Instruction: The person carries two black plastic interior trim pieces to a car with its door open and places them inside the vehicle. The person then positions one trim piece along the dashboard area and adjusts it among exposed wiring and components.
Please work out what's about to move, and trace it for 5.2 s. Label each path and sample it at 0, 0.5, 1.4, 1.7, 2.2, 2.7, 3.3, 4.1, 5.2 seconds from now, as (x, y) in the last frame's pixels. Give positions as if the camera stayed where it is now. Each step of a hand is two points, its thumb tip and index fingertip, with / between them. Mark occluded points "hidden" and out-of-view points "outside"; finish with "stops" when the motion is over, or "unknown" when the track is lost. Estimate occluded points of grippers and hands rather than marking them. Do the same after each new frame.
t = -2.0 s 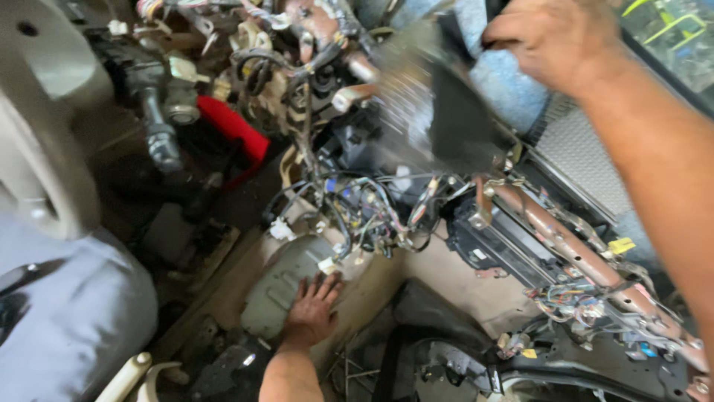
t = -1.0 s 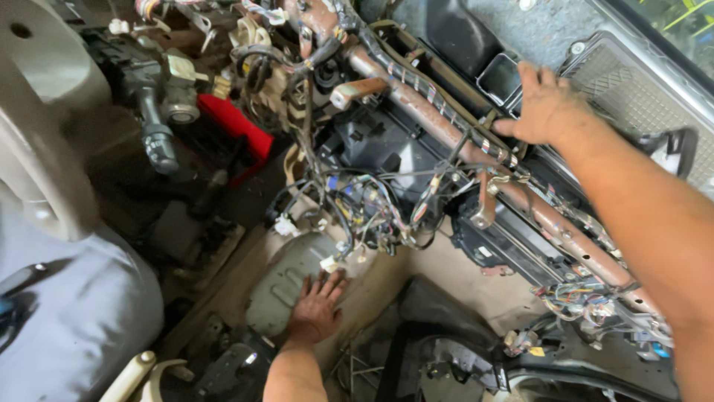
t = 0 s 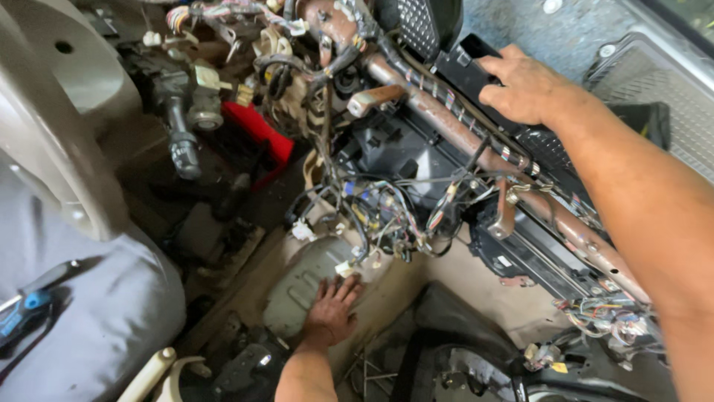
black twin-outlet vent duct with flared wings: (491, 89) (471, 83) (483, 83) (483, 79) (479, 85) (487, 89) (472, 80) (487, 84) (498, 91)
right hand: (484, 95)/(476, 64) (470, 88)/(466, 48) (476, 101)/(478, 59) (471, 82)/(475, 31) (453, 46)/(468, 39) (454, 67)/(462, 46) (437, 69)/(466, 24) (454, 76)/(476, 39) (468, 74)/(474, 40)

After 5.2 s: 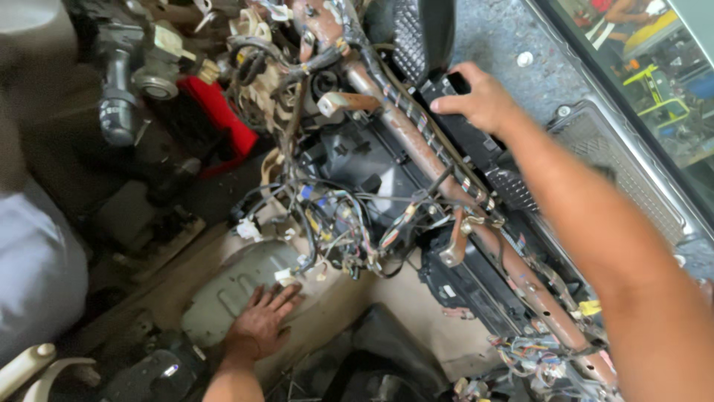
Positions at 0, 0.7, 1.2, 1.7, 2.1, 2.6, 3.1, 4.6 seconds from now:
black twin-outlet vent duct with flared wings: (466, 125) (461, 125) (464, 126) (458, 126) (454, 127) (501, 91) (457, 113) (454, 108)
right hand: (442, 103)/(452, 73) (430, 102)/(453, 75) (428, 104)/(449, 73) (436, 75)/(452, 62) (427, 87)/(441, 74) (471, 58)/(474, 46) (426, 92)/(442, 69) (416, 92)/(436, 88)

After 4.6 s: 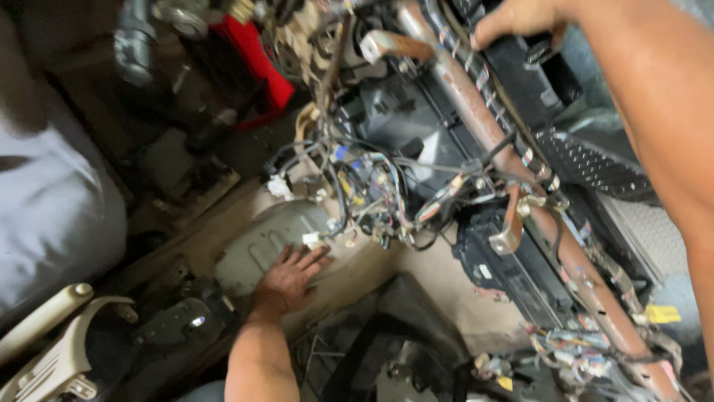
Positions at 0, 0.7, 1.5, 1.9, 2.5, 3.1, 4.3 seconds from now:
black twin-outlet vent duct with flared wings: (522, 61) (531, 62) (515, 61) (529, 65) (543, 38) (551, 42) (545, 44)
right hand: (477, 40)/(503, 35) (468, 31)/(493, 22) (466, 16)/outside outside/(506, 6) outside/(515, 4) outside outside/(513, 2)

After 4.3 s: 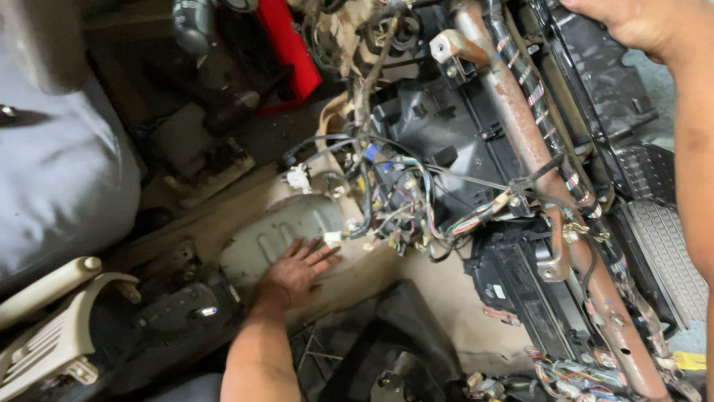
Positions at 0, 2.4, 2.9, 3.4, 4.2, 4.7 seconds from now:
black twin-outlet vent duct with flared wings: (597, 67) hidden hidden (600, 78) (636, 86) (610, 87)

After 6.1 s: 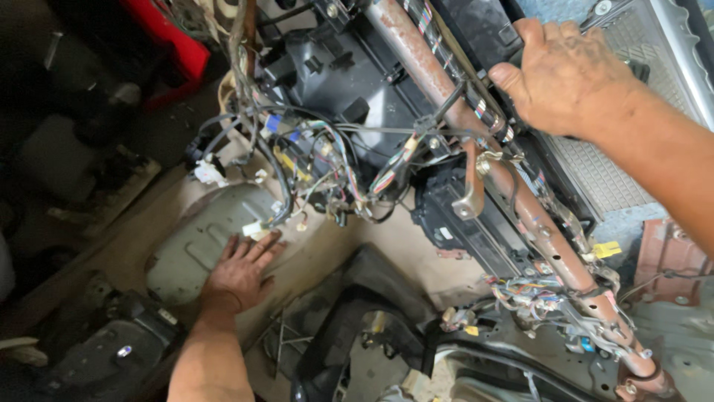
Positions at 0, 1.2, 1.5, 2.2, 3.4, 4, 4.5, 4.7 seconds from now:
black twin-outlet vent duct with flared wings: (485, 28) (472, 5) (459, 6) outside stops
curved black plastic air duct: (335, 310) (335, 310) (335, 310) (335, 310) (335, 310) (335, 310) (415, 283) (488, 351)
left hand: (271, 283)/(283, 240) (271, 284)/(284, 242) (270, 283)/(284, 242) (271, 281)/(285, 240) (270, 283)/(284, 241) (331, 306)/(320, 280) (353, 372)/(346, 292) outside/(409, 355)
right hand: (497, 74)/(533, 28) outside outside unknown

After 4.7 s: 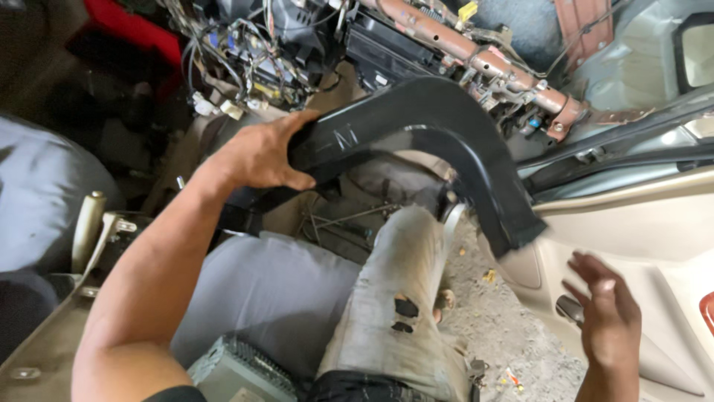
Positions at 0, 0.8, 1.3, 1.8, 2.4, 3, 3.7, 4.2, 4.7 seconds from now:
curved black plastic air duct: (390, 112) (608, 120) (590, 11) outside outside outside outside outside outside
left hand: (310, 186)/(318, 114) (420, 170)/(422, 139) (361, 173)/(358, 149) outside outside outside unknown
right hand: (600, 278)/(582, 260) (616, 289)/(603, 262) (636, 167)/(605, 151) outside/(668, 53) (638, 84)/(704, 49) (609, 83)/(674, 38) (594, 84)/(689, 36) (589, 75)/(679, 28) (591, 68)/(688, 19)

